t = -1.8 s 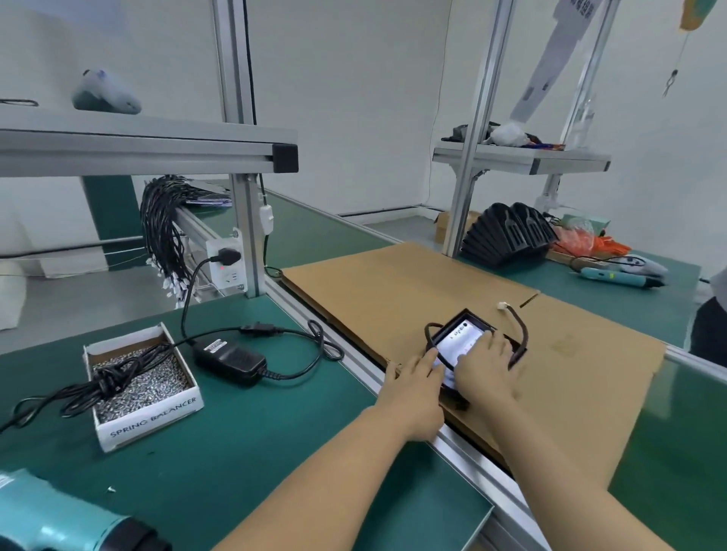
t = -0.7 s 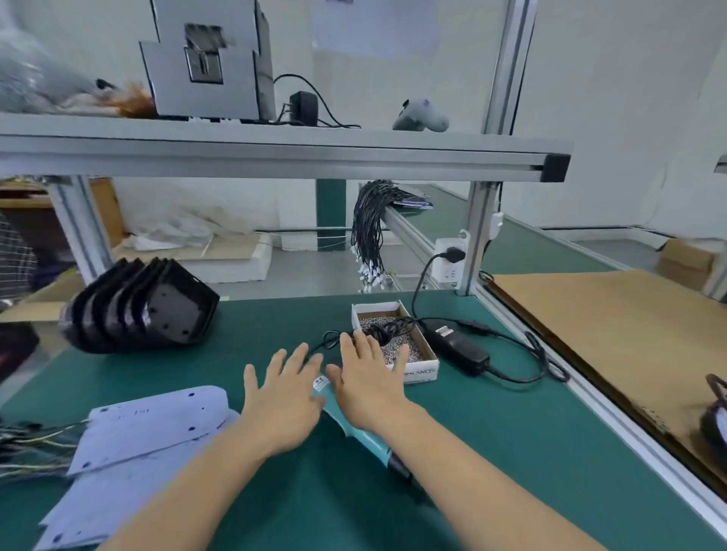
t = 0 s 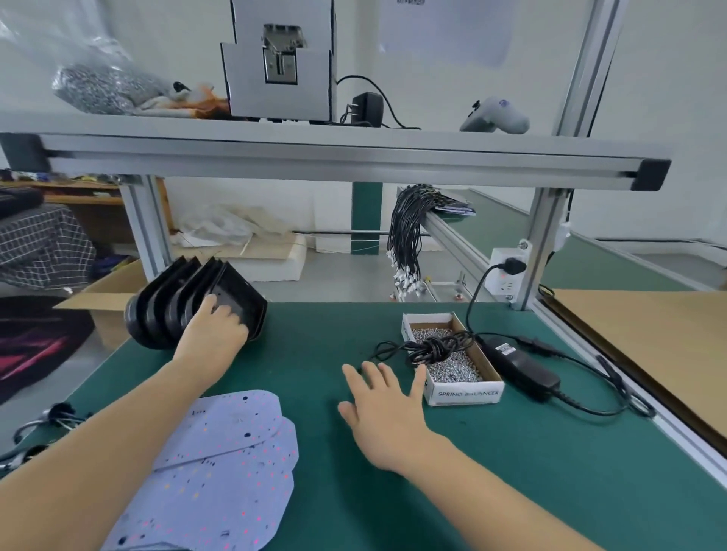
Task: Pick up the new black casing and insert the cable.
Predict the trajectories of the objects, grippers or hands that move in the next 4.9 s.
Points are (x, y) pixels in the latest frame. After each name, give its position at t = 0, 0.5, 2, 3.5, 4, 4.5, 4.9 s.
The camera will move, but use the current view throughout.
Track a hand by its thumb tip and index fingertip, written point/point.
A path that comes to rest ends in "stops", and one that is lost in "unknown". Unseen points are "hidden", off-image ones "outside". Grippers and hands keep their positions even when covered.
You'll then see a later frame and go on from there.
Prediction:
black plastic casing: (239, 301) (303, 304) (342, 512) (330, 450) (299, 393) (261, 366) (229, 344)
white LED panel with cable: (222, 426) (222, 426) (204, 432) (402, 392) (423, 443) (379, 478) (379, 478)
left hand: (218, 340)/(232, 340) (213, 318)/(227, 328) (221, 411)/(227, 392) (306, 398)/(301, 394) (277, 330)/(277, 337) unknown
right hand: (344, 395)/(347, 357) (384, 341)/(395, 316) (309, 486)/(290, 505) (436, 390)/(424, 377) (447, 424)/(455, 425) (192, 281)/(218, 292) (214, 273)/(239, 293)

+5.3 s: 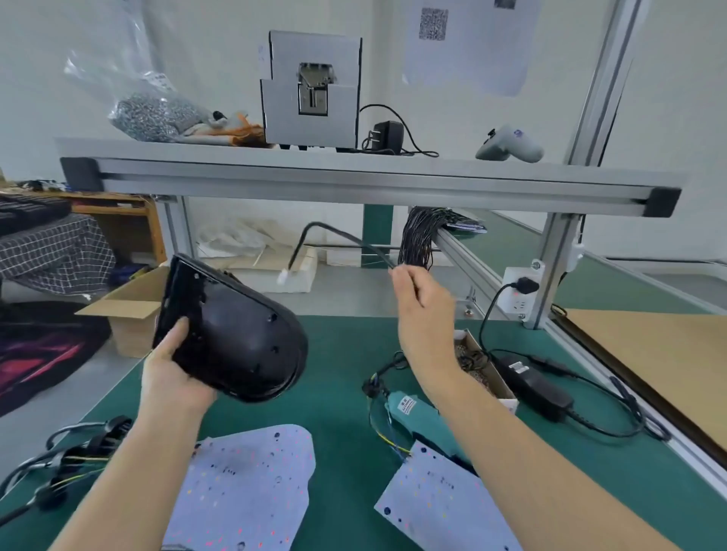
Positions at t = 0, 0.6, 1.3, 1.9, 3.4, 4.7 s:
black plastic casing: (233, 331) (269, 301) (281, 374) (367, 484) (334, 361) (300, 333)
white LED panel with cable: (445, 506) (450, 546) (383, 466) hidden (370, 484) (362, 520)
left hand: (206, 312)/(211, 306) (245, 281)/(262, 272) (254, 312)/(273, 314) (375, 424)/(402, 416) (318, 338)/(313, 318) (268, 315)/(260, 304)
right hand: (397, 268)/(384, 275) (352, 405)/(336, 380) (396, 476)/(383, 468) (426, 242)/(424, 252) (327, 365)/(328, 340) (349, 391)/(354, 371)

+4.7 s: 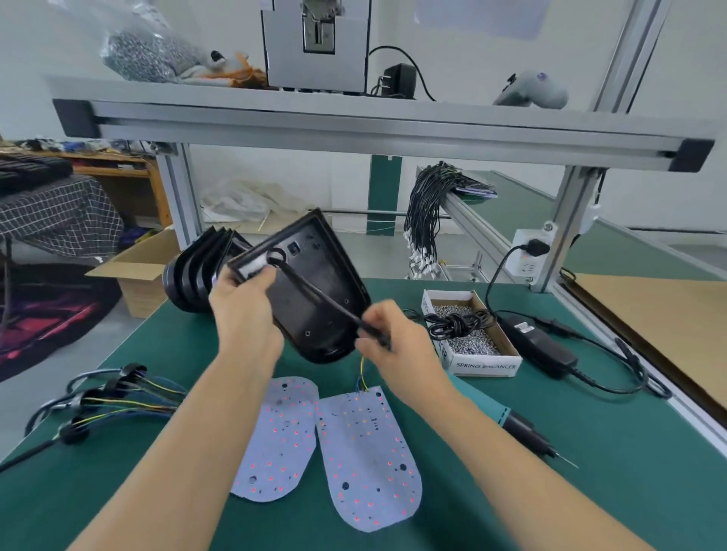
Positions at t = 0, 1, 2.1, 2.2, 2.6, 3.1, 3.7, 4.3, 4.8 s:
black plastic casing: (307, 286) (316, 298) (365, 281) (374, 285) (371, 286) (352, 310) (393, 338) (345, 342) (346, 371)
white LED panel with cable: (368, 457) (361, 483) (358, 438) (362, 441) (363, 427) (356, 420) (394, 430) (362, 430) (388, 408)
left hand: (274, 267)/(267, 256) (281, 279)/(276, 266) (353, 324)/(369, 252) (359, 329)/(375, 256) (354, 314)/(361, 251) (326, 316)/(331, 259) (373, 322)/(388, 302) (314, 328)/(312, 313) (331, 324)/(336, 322)
right hand: (355, 343)/(361, 324) (362, 347)/(377, 333) (364, 283)/(363, 281) (367, 286)/(372, 285) (361, 279)/(357, 275) (404, 263)/(395, 265) (389, 263)/(387, 272) (366, 427)/(372, 404) (413, 376)/(408, 395)

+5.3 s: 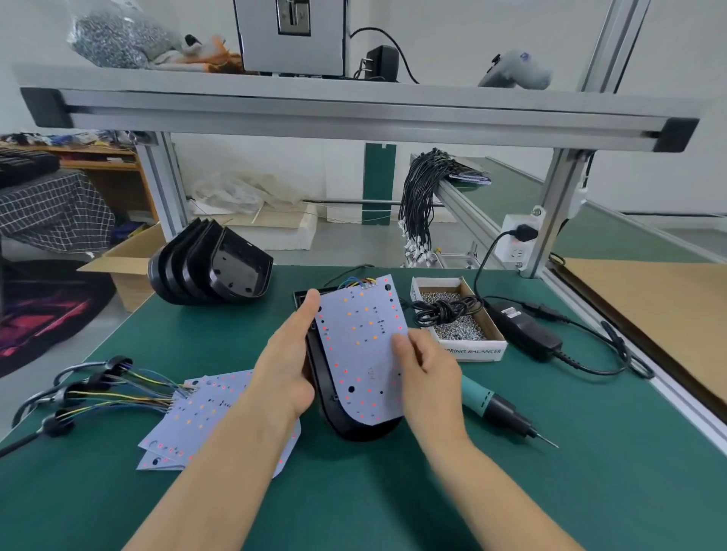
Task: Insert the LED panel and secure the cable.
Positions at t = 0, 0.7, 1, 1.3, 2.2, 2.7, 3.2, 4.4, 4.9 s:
black plastic casing: (346, 366) (350, 355) (352, 356) (348, 364) (353, 379) (344, 381) (356, 395) (351, 387) (352, 386)
white LED panel with cable: (362, 350) (350, 350) (353, 355) (347, 364) (353, 381) (349, 378) (356, 398) (350, 388) (352, 388)
left hand: (320, 290)/(346, 305) (296, 282)/(347, 299) (337, 289)/(346, 302) (334, 299)/(335, 306) (334, 299)/(318, 335) (327, 330)/(330, 317) (346, 349)/(357, 326) (331, 306)/(324, 330) (322, 314)/(311, 334)
right hand: (397, 335)/(391, 355) (382, 344)/(408, 364) (377, 345)/(410, 359) (372, 354)/(377, 330) (374, 333)/(364, 340) (391, 344)/(355, 335) (360, 311)/(355, 319) (353, 324)/(354, 318) (355, 326)/(359, 325)

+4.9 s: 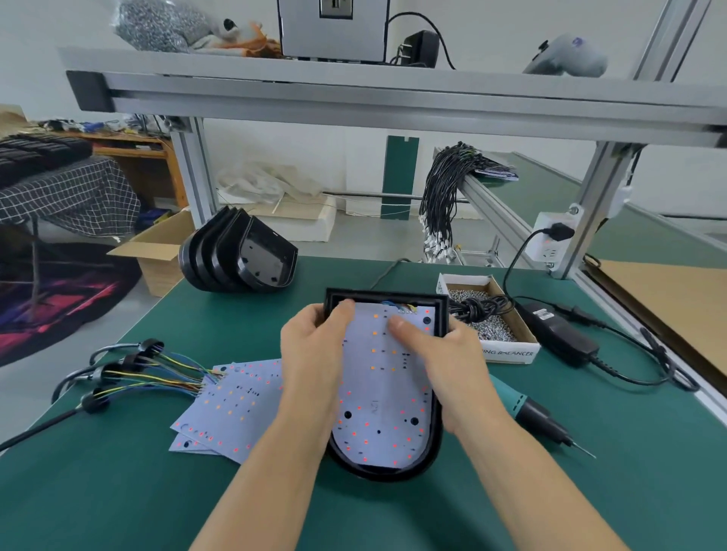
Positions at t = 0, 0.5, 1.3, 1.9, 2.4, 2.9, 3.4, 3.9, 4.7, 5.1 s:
black plastic casing: (384, 382) (408, 380) (411, 396) (399, 392) (411, 405) (421, 408) (386, 394) (395, 405) (399, 423) (397, 416)
white LED panel with cable: (384, 384) (402, 383) (407, 414) (398, 400) (410, 420) (413, 425) (385, 395) (394, 405) (399, 426) (398, 414)
left hand: (354, 308)/(343, 327) (385, 360)/(373, 365) (410, 386)/(421, 355) (398, 362)/(405, 303) (407, 378)/(418, 351) (406, 388)/(425, 357) (386, 330)/(392, 317) (401, 354)/(389, 339) (402, 370)/(409, 324) (401, 357)/(408, 310)
right hand: (389, 321)/(393, 320) (409, 314)/(410, 321) (404, 296)/(370, 339) (410, 293)/(417, 296) (406, 282)/(412, 291) (410, 277)/(420, 285) (418, 287)/(415, 292) (411, 301)/(414, 291) (397, 303)/(403, 322) (406, 298)/(415, 319)

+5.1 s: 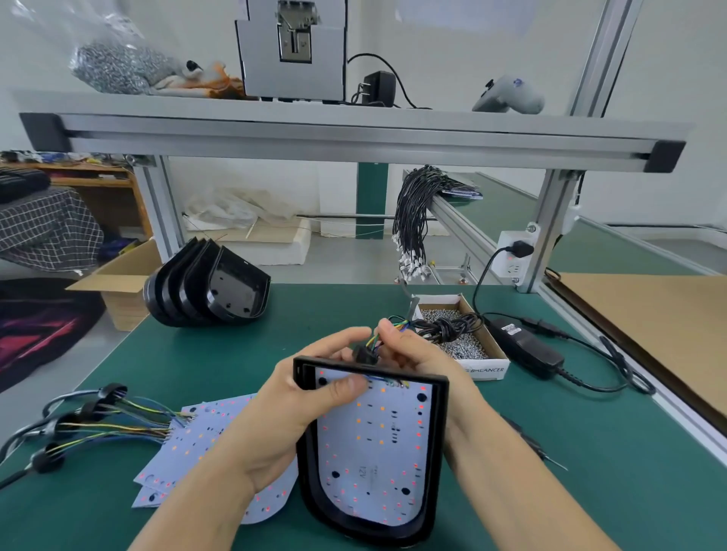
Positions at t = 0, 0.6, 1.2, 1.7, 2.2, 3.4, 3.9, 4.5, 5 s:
black plastic casing: (370, 449) (383, 454) (370, 439) (366, 446) (370, 453) (357, 400) (344, 396) (330, 392) (329, 407)
white LED panel with cable: (371, 446) (381, 459) (368, 444) (368, 460) (368, 468) (361, 397) hidden hidden hidden
left hand: (371, 388)/(377, 340) (384, 405)/(393, 362) (371, 406)/(362, 358) (357, 438)/(343, 408) (362, 439)/(347, 413) (357, 344)/(358, 328) unknown
right hand: (375, 326)/(385, 347) (369, 324)/(390, 348) (371, 322)/(347, 331) (371, 376)/(359, 371) (372, 389)/(360, 386) (371, 321)/(361, 313) (331, 310)/(333, 319) (329, 316)/(334, 325) (329, 322)/(321, 324)

